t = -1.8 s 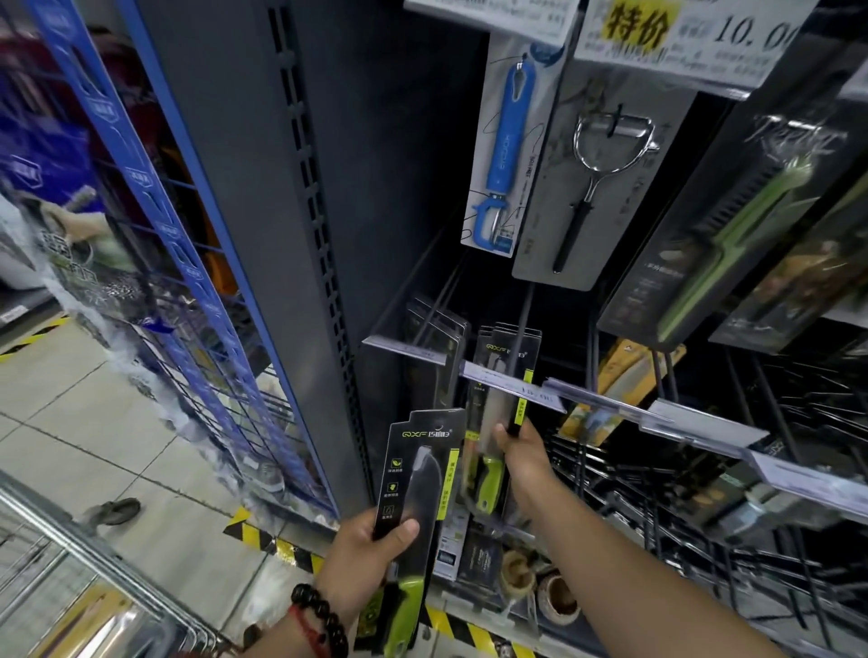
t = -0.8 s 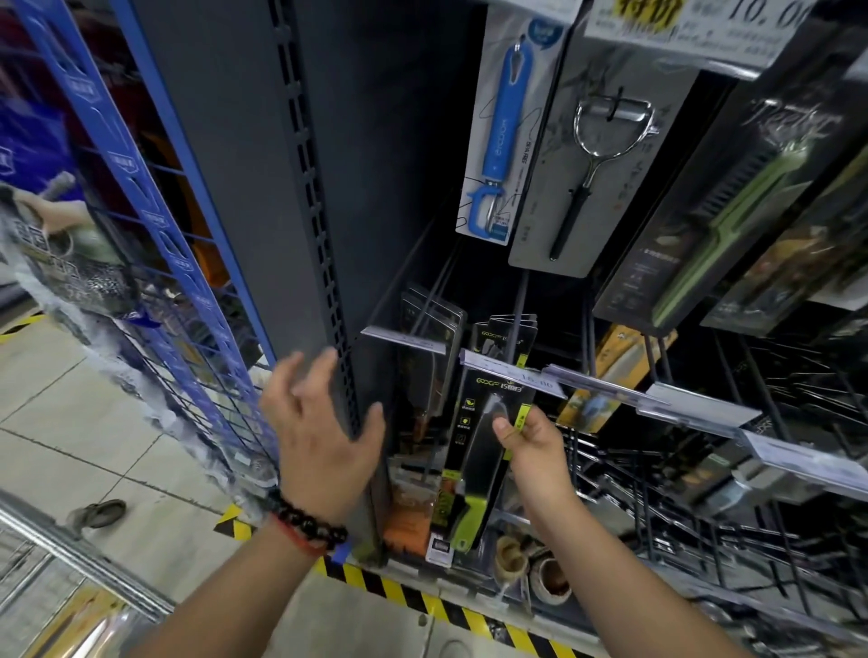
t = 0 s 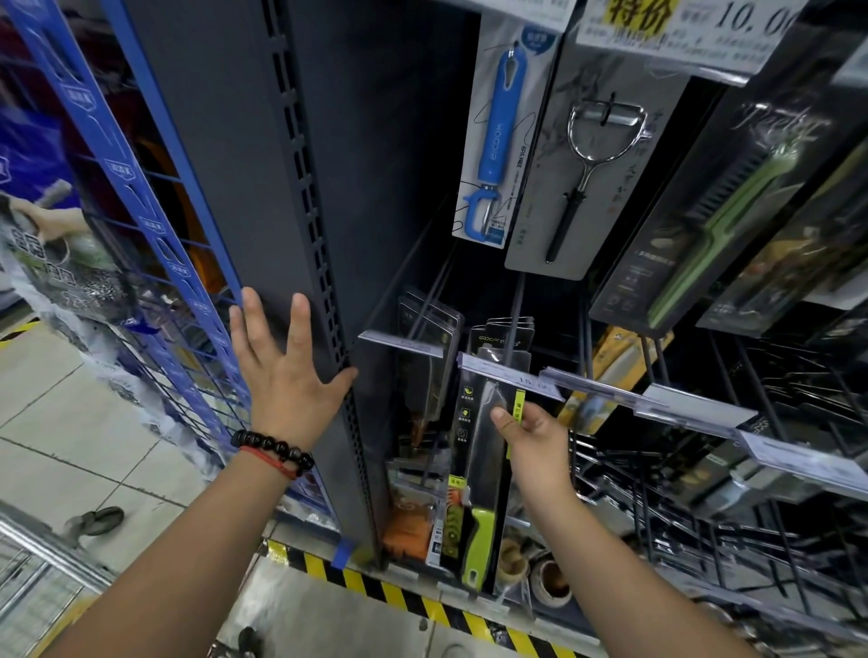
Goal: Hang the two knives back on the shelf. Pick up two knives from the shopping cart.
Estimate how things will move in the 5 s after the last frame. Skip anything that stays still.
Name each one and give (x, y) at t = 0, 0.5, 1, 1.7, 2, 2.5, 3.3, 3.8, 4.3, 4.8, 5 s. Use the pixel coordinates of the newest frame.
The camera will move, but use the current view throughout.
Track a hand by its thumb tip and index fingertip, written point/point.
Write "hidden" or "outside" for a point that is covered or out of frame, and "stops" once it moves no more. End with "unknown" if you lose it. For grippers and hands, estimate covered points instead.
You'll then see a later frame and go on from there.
green-handled knife in black pack: (487, 469) (489, 407) stops
left hand: (351, 368)/(299, 288) (351, 368)/(298, 291) (344, 439)/(320, 387) (335, 650)/(340, 599) outside unknown
right hand: (496, 409)/(493, 409) (499, 376)/(502, 377) (517, 448)/(515, 450) (422, 598)/(412, 598) outside outside outside outside outside outside outside

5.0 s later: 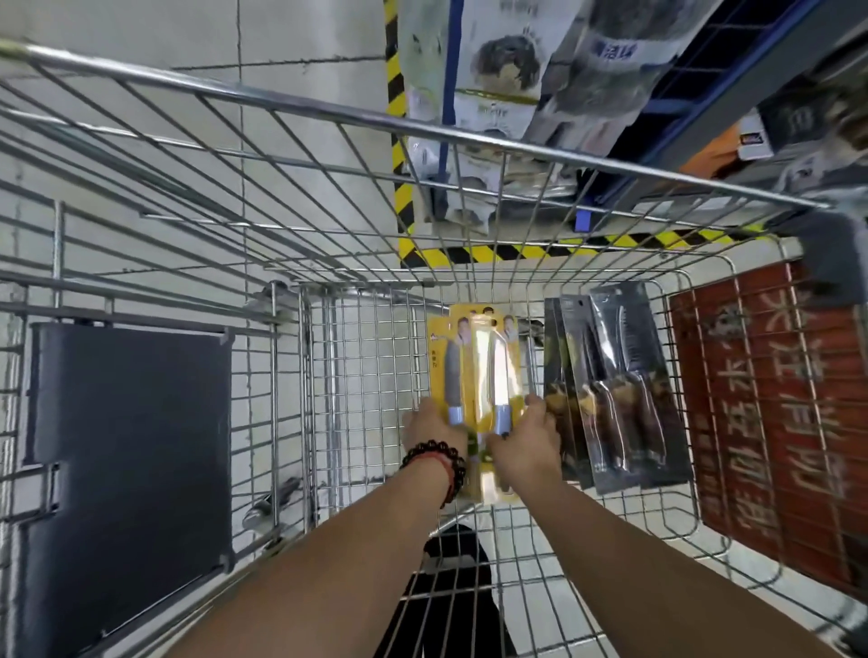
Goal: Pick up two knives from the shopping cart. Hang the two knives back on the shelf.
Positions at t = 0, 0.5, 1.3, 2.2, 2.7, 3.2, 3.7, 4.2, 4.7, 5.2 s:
blue-handled knife in yellow pack: (498, 396) (510, 422) hidden hidden hidden hidden hidden hidden hidden hidden
left hand: (463, 427)/(441, 413) (463, 423)/(424, 397) unknown
right hand: (485, 437)/(527, 400) (495, 433)/(519, 417) unknown

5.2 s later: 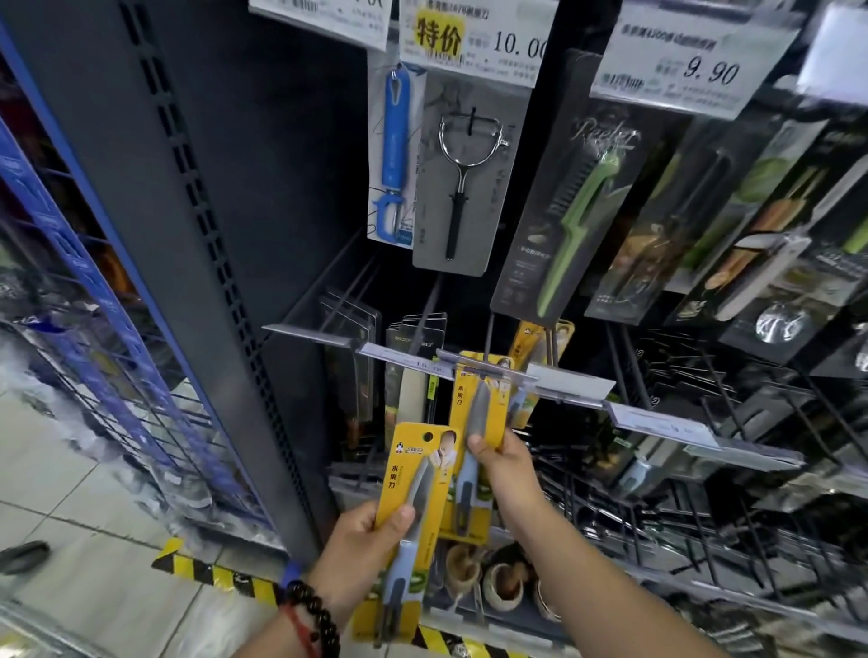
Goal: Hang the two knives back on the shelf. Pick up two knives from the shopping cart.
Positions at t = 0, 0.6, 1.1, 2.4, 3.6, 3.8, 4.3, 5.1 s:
blue-handled knife in yellow pack: (475, 446) (484, 390) (480, 349) (480, 349) (480, 349) (480, 349) hidden hidden
blue-handled knife in yellow pack: (407, 532) (425, 507) (448, 491) (468, 449) (494, 382) (484, 402) (484, 402) hidden
left hand: (410, 501)/(406, 532) (423, 484)/(432, 498) (449, 467)/(461, 472) (437, 374)/(423, 362) (432, 380)/(415, 359) (394, 405)/(383, 379) (313, 567)/(314, 521) unknown
right hand: (472, 437)/(466, 430) (477, 379)/(481, 393) (479, 433)/(460, 442) (484, 410)/(487, 430) (496, 387)/(496, 392) (501, 428)/(499, 424) (393, 520)/(383, 529) outside

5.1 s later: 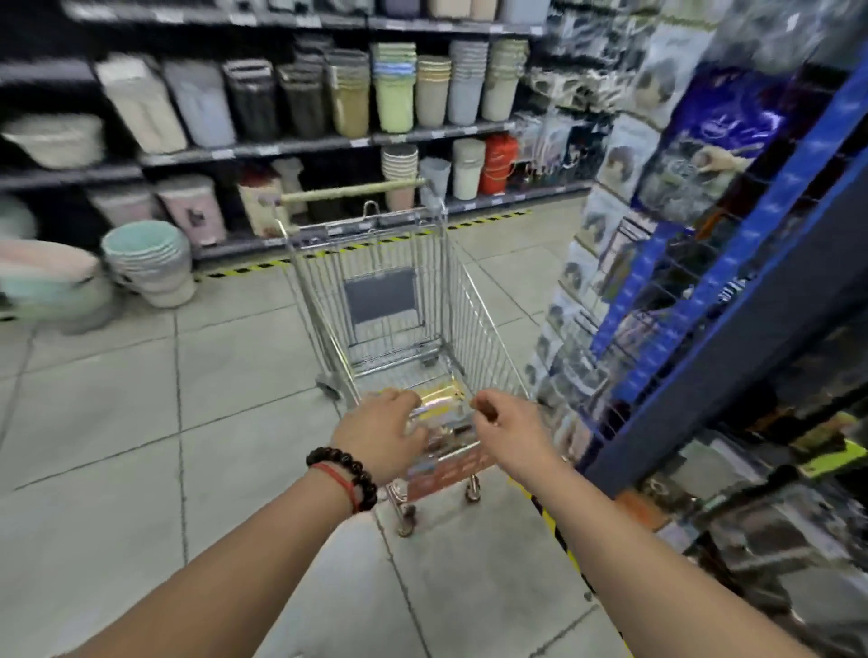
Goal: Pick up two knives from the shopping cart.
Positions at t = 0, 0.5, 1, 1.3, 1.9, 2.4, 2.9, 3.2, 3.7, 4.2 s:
blue-handled knife in yellow pack: (442, 406) (442, 406) (442, 406) (442, 406) (442, 406) (417, 411) (416, 410) (421, 415) (420, 405) (415, 385)
blue-handled knife in yellow pack: (435, 395) (435, 395) (435, 395) (435, 395) (435, 395) (421, 399) (419, 404) (421, 404) (420, 402) (409, 378)
left hand: (426, 420)/(419, 404) (294, 339)/(302, 332) (344, 296)/(353, 294) (383, 310)/(392, 309) (409, 386)/(410, 385) (412, 394)/(412, 399) (410, 398)/(411, 399) (409, 397)/(411, 399) (414, 395)/(410, 398) (410, 373)/(410, 375)
right hand: (475, 419)/(468, 414) (352, 364)/(351, 359) (387, 328)/(387, 325) (409, 335)/(410, 334) (412, 398)/(422, 408) (404, 406)/(428, 416) (410, 407)/(431, 418) (409, 410)/(425, 424) (411, 400)/(413, 408) (399, 379)/(415, 383)

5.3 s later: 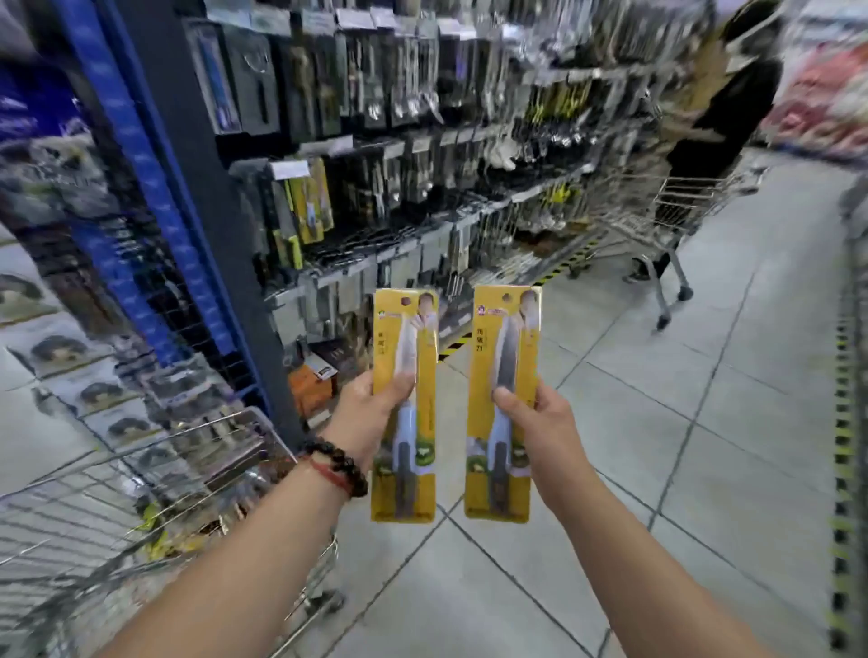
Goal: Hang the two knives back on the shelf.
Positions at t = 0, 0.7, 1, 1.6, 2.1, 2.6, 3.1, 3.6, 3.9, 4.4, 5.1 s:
blue-handled knife in yellow pack: (503, 402) (506, 238) (484, 194) (434, 155) (369, 157) (346, 149) (343, 146) (330, 157) (324, 147) (333, 99) (333, 99)
blue-handled knife in yellow pack: (404, 404) (443, 291) (421, 247) (389, 221) (357, 225) (345, 235) (341, 239) (340, 242) (341, 235) (339, 220) (324, 217)
left hand: (414, 368)/(420, 367) (447, 253)/(452, 260) (422, 212)/(426, 220) (388, 189)/(385, 192) (355, 201)/(354, 197) (340, 211)/(339, 209) (334, 215)/(335, 214) (332, 215)/(334, 219) (336, 210)/(336, 209) (337, 190)/(335, 193) (296, 156)/(290, 164)
right hand: (495, 390)/(493, 379) (495, 249)/(490, 246) (474, 208)/(467, 217) (414, 186)/(409, 185) (356, 195)/(352, 195) (326, 190)/(320, 188) (324, 195)/(321, 193) (313, 195)/(311, 202) (321, 196)/(320, 202) (336, 190)/(334, 193) (320, 182)/(326, 191)

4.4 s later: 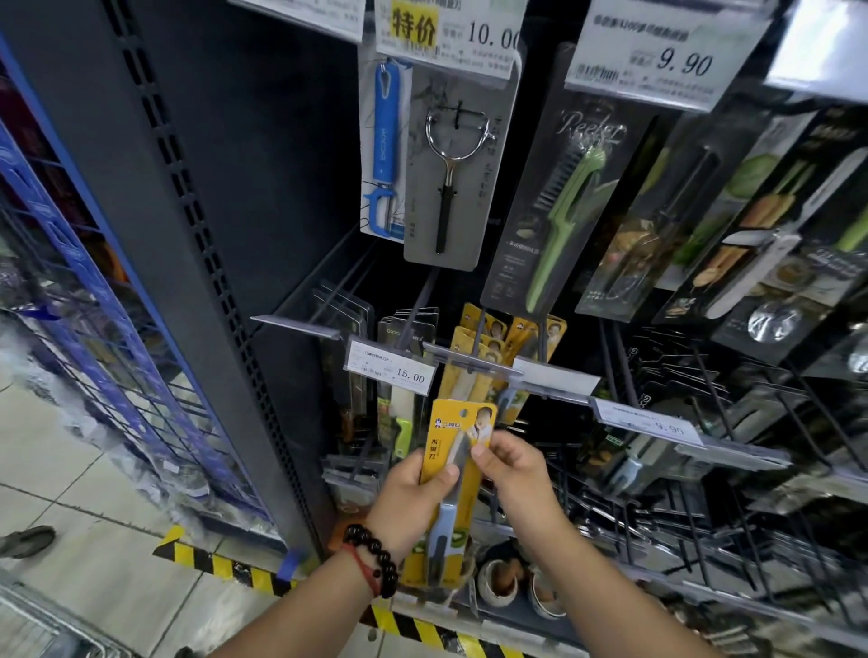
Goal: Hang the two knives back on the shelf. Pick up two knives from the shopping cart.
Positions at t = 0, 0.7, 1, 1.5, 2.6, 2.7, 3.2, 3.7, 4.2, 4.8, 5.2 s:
blue-handled knife in yellow pack: (449, 493) (456, 445) (457, 440) (462, 443) (462, 412) (460, 401) (464, 399) (464, 399) (464, 399) hidden hidden
left hand: (459, 462)/(460, 458) (417, 355)/(417, 351) (415, 356)/(416, 344) (417, 360)/(414, 341) (421, 364)/(415, 334) (422, 363)/(417, 332) (391, 459)/(397, 446) outside outside unknown
right hand: (475, 448)/(465, 453) (477, 400)/(479, 420) (479, 397)/(473, 410) (483, 393)/(484, 410) (486, 383)/(480, 385) (487, 384)/(480, 384) (494, 456)/(484, 453) outside/(349, 649) outside outside outside

